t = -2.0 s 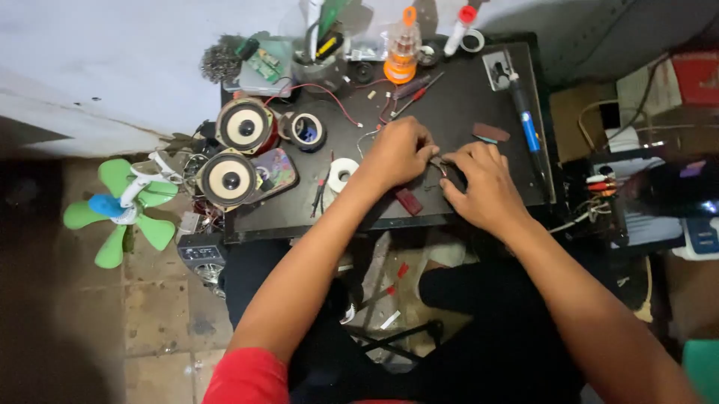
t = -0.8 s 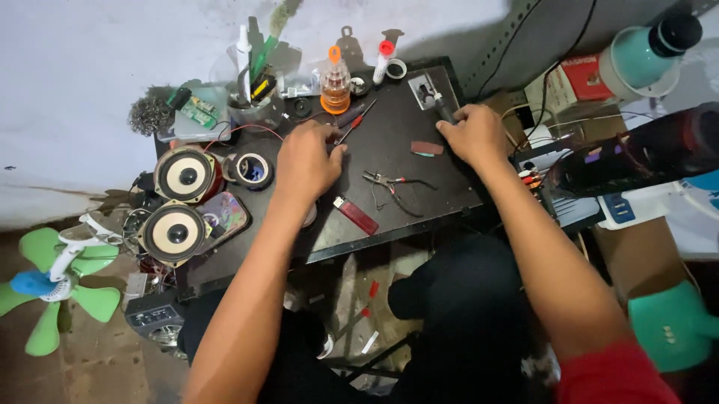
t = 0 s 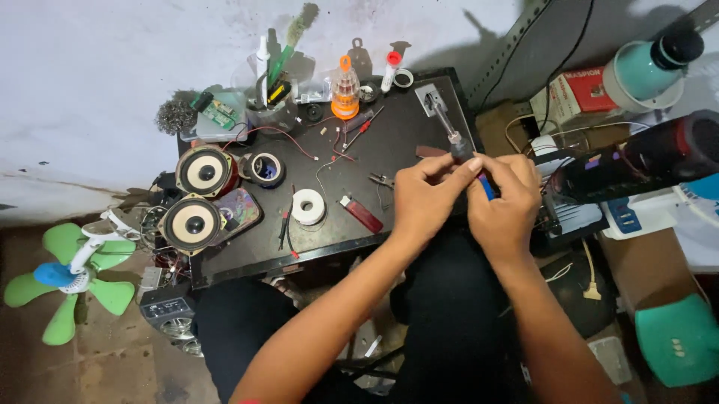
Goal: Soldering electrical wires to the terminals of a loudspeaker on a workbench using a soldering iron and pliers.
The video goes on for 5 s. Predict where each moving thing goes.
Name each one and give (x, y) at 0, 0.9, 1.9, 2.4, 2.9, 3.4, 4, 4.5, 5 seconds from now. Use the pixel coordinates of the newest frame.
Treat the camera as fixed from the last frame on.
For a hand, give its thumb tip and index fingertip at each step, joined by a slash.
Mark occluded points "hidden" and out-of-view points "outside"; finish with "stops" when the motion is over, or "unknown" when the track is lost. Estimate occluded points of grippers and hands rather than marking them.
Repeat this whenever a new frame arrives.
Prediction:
blue-handled soldering iron: (464, 153) (487, 175) (455, 183) (446, 187) (446, 190) (456, 141) (434, 132) (431, 130) (431, 125)
thin solder wire strand: (320, 171) (320, 171) (375, 165) stops
left hand: (478, 164)/(463, 157) (400, 162)/(408, 148) (370, 167)/(372, 166) stops
right hand: (471, 162)/(474, 155) (507, 183)/(496, 165) (455, 187)/(455, 173) (444, 191)/(444, 177) (445, 195)/(444, 179) (466, 130)/(452, 140) (440, 117)/(434, 130) (435, 113)/(427, 129) (435, 107)/(429, 126)

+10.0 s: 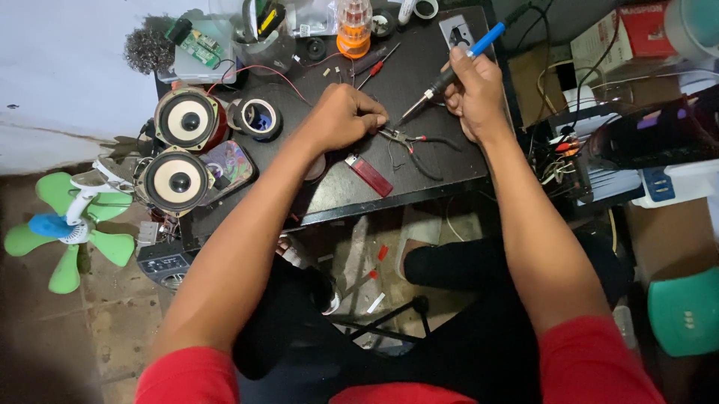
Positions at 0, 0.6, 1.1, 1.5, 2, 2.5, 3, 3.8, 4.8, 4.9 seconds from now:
blue-handled soldering iron: (452, 72) (461, 120) (431, 179) (432, 180) (428, 184) (425, 184) stops
right hand: (454, 50)/(449, 71) (457, 120)/(455, 102) (420, 176)/(422, 154) (422, 180)/(423, 159) (417, 185)/(419, 163) stops

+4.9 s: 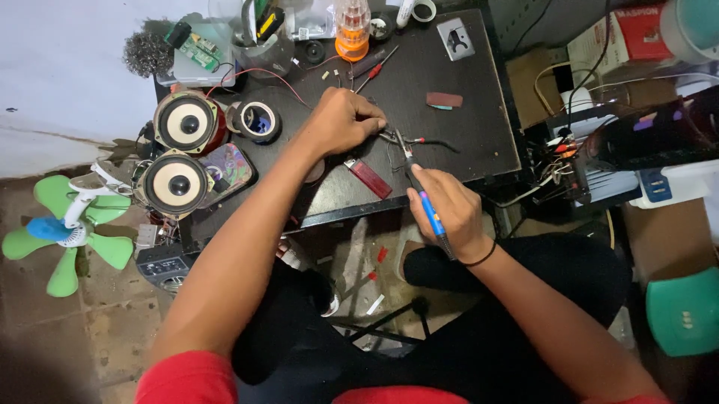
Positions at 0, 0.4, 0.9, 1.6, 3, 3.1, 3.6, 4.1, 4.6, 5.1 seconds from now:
blue-handled soldering iron: (419, 187) (419, 187) (428, 180) (490, 101) (455, 81) (454, 82) (454, 80) stops
right hand: (410, 189)/(412, 167) (412, 188)/(412, 166) (420, 183)/(422, 162) (496, 90)/(478, 95) (451, 68)/(455, 83) (451, 68)/(455, 83) (450, 69)/(451, 85) (456, 66)/(455, 82) stops

